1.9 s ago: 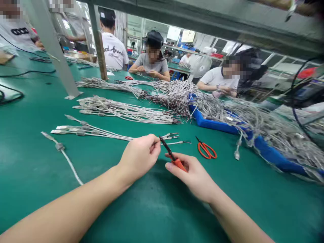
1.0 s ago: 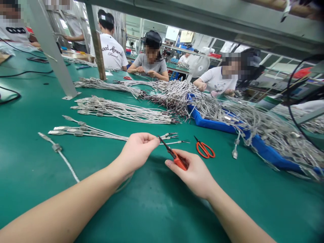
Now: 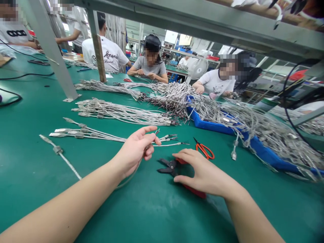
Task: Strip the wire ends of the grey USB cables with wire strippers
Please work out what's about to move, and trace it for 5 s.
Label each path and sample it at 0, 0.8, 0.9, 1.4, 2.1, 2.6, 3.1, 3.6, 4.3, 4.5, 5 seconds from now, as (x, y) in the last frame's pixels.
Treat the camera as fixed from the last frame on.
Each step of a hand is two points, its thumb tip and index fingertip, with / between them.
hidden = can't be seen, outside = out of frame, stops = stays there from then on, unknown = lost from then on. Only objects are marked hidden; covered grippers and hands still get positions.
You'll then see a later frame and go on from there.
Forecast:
grey USB cable: (82, 180) (99, 179) (102, 178) (112, 182) (107, 184) (103, 184) (101, 181) (102, 180) (105, 182) (103, 183) (102, 181)
left hand: (158, 134)/(158, 128) (174, 151)/(170, 160) (174, 151)/(171, 163) (179, 158)/(175, 162) (174, 155)/(170, 160) (173, 153)/(166, 160) (172, 157)/(168, 160) (172, 158)/(166, 162) (172, 153)/(166, 157) (173, 152)/(165, 157) (175, 153)/(168, 157)
right hand: (177, 180)/(172, 156) (173, 155)/(168, 159) (173, 155)/(169, 159) (179, 153)/(179, 160) (181, 149)/(175, 160) (181, 150)/(174, 158) (178, 150)/(176, 157) (178, 151)/(176, 160) (183, 148)/(175, 157) (187, 147)/(175, 153) (180, 154)/(174, 154)

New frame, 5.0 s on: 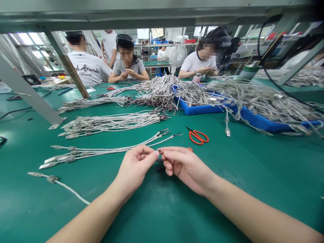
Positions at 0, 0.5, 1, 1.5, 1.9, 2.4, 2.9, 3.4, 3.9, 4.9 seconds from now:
grey USB cable: (89, 203) (88, 204) (88, 203) (86, 207) (83, 209) (114, 158) (113, 145) (123, 135) (128, 130) hidden
grey USB cable: (114, 151) (114, 151) (114, 151) (114, 151) (114, 151) (114, 151) (114, 151) (114, 151) (114, 151) (119, 157)
left hand: (161, 151)/(156, 157) (159, 151)/(155, 159) (160, 152)/(157, 158) (161, 153)/(157, 160) (160, 166)/(159, 161) (85, 176)/(82, 174) (71, 155)/(71, 152) (112, 143)/(111, 138) (121, 133)/(119, 128) (83, 156)/(85, 150)
right hand: (164, 152)/(160, 152) (161, 154)/(158, 155) (164, 149)/(161, 156) (159, 152)/(160, 158) (162, 149)/(164, 155) (185, 126)/(184, 129) (183, 119)/(182, 118) (164, 143)/(162, 143) (165, 150)/(163, 153) (164, 150)/(160, 152)

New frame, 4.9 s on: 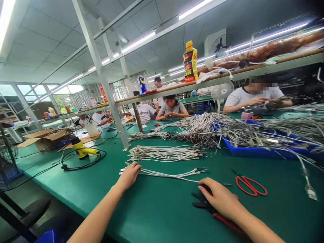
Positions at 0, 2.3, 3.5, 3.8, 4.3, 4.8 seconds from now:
grey USB cable: (165, 176) (140, 199) (184, 188) (185, 189) (142, 187) (141, 187)
left hand: (142, 171)/(142, 168) (191, 178)/(192, 183) (197, 181)/(195, 190) (196, 180)/(194, 188) stops
right hand: (201, 185)/(198, 187) (186, 174)/(186, 178) (191, 175)/(194, 186) stops

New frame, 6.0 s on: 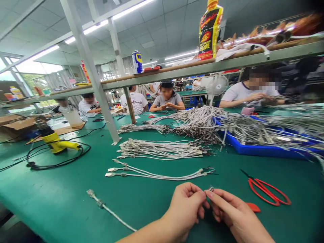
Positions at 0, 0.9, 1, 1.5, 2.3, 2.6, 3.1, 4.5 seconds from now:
grey USB cable: (137, 231) (138, 229) (136, 229) (142, 227) (151, 226) (150, 226) (151, 226) (157, 227)
left hand: (209, 191)/(206, 196) (210, 190)/(206, 195) (211, 188)/(207, 194) (215, 192)/(211, 203) (222, 199)/(213, 201) (214, 192)/(208, 198) (215, 192)/(208, 198) (218, 195)/(212, 199)
right hand: (207, 189)/(209, 200) (204, 190)/(202, 193) (209, 192)/(209, 199) (209, 188)/(212, 202) (215, 185)/(215, 193) (216, 185)/(215, 192) (210, 188)/(212, 197) (214, 193)/(217, 198)

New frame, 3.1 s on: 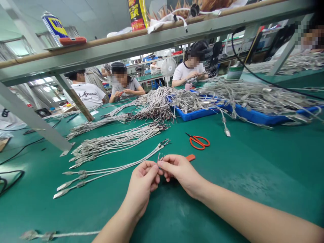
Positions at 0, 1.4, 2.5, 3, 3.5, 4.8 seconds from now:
grey USB cable: (99, 232) (109, 227) (103, 229) (98, 227) (113, 223) (100, 226)
left hand: (161, 163)/(158, 169) (163, 165)/(161, 169) (162, 164)/(159, 171) (159, 164)/(157, 174) (161, 164)/(159, 172) (162, 166)/(162, 176)

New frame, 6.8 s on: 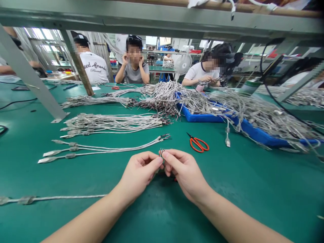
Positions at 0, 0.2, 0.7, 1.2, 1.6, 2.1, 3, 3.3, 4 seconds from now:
grey USB cable: (101, 196) (102, 196) (99, 196) (99, 195) (99, 195) (97, 198) (91, 201) (87, 200) (87, 201)
left hand: (164, 156)/(162, 167) (164, 156)/(162, 165) (167, 159)/(166, 169) (166, 161)/(165, 162) (167, 161)/(167, 167) (167, 158)/(168, 167) (159, 153)/(160, 159) (157, 150)/(156, 159) (155, 151)/(153, 156)
right hand: (162, 151)/(160, 156) (162, 153)/(161, 156) (163, 153)/(162, 157) (167, 148)/(164, 152) (159, 155)/(160, 159) (162, 152)/(167, 165) (154, 161)/(152, 163) (152, 164)/(151, 168) (152, 165)/(151, 169)

